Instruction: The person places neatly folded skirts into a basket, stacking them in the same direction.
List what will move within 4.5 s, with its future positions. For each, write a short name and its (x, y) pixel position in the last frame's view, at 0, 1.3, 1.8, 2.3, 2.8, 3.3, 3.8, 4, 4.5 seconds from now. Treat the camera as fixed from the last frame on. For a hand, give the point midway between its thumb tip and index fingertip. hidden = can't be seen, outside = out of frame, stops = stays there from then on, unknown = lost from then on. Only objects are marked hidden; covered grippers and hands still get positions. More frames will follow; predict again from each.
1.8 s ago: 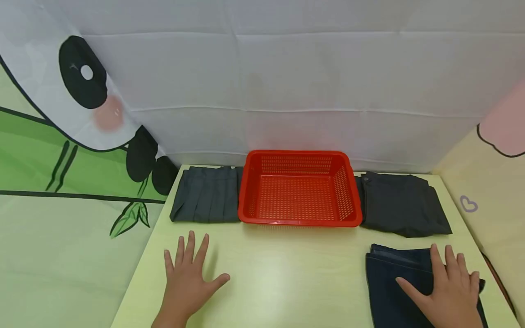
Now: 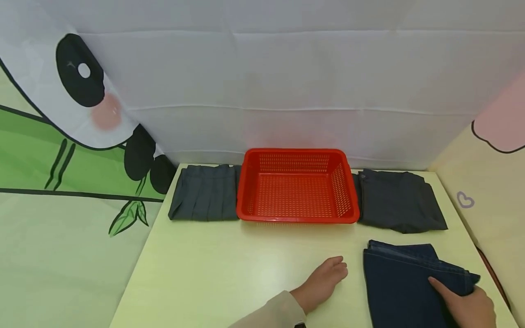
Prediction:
folded blue denim skirt: (416, 290) (412, 290) (407, 291) (383, 289) (353, 284) (338, 277) (329, 262) (320, 244) (306, 207)
left hand: (338, 262) (373, 296) (366, 297) (351, 295) (323, 282) (303, 273) (289, 249) (280, 233) (269, 197)
right hand: (440, 288) (435, 287) (428, 287) (402, 280) (369, 269) (355, 261) (348, 241) (341, 230) (325, 198)

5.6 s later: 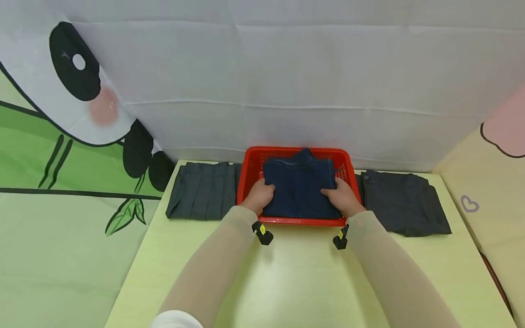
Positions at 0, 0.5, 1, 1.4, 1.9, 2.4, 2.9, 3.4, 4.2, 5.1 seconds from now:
left hand: (267, 183) (262, 194) (260, 195) (261, 196) (260, 183) (231, 179) (202, 178) (169, 184) (167, 194) (180, 202)
right hand: (315, 184) (318, 191) (317, 193) (319, 191) (330, 177) (343, 181) stops

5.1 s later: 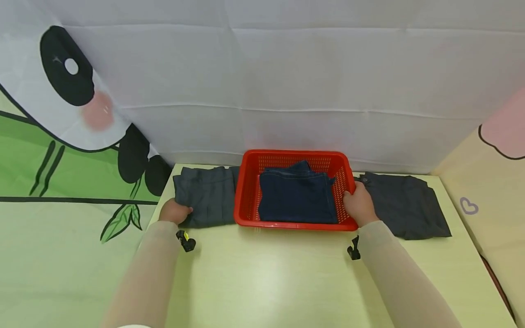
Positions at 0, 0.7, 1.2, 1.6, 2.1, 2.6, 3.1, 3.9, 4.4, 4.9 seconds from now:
folded gray pleated skirt: (207, 197) (207, 201) (207, 212) (208, 223) (209, 240) (211, 254) (217, 263) (259, 279) (288, 280) (296, 278)
left hand: (178, 206) (174, 208) (172, 218) (171, 230) (169, 248) (170, 264) (179, 274) (216, 284) (246, 282) (255, 277)

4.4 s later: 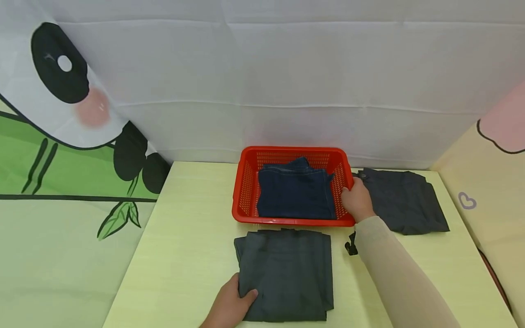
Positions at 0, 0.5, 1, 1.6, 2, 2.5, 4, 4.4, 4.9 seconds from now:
folded gray pleated skirt: (285, 276) (293, 275) (293, 275) (294, 275) (294, 275) (294, 275) (289, 277) (291, 276) (298, 262)
left hand: (245, 279) (253, 274) (252, 275) (253, 275) (253, 274) (253, 275) (256, 274) (259, 268) (263, 253)
right hand: (340, 183) (339, 182) (337, 183) (354, 208) (343, 236) (330, 255) (299, 267) (301, 265) (311, 250)

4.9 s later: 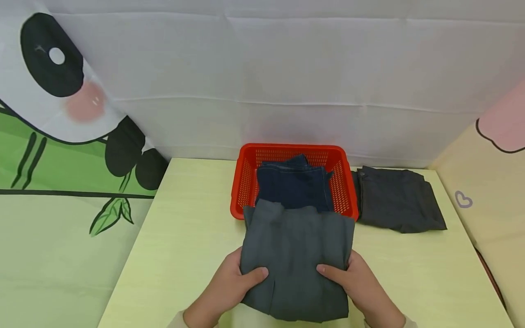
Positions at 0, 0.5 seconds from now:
folded gray pleated skirt: (297, 261) (298, 210)
left hand: (262, 252) (264, 208)
right hand: (310, 249) (312, 205)

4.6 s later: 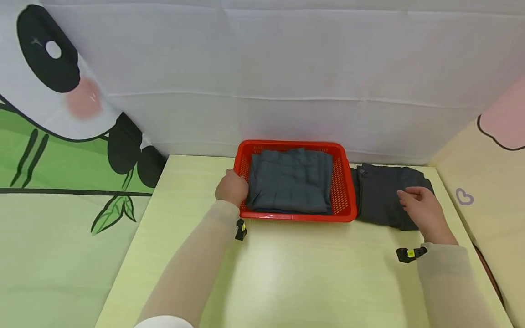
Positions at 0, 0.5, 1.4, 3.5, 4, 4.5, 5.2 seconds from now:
folded charcoal skirt: (395, 196) (395, 196) (395, 197) hidden (395, 212) (392, 229) (382, 243)
right hand: (392, 189) (409, 199) (419, 205) unknown

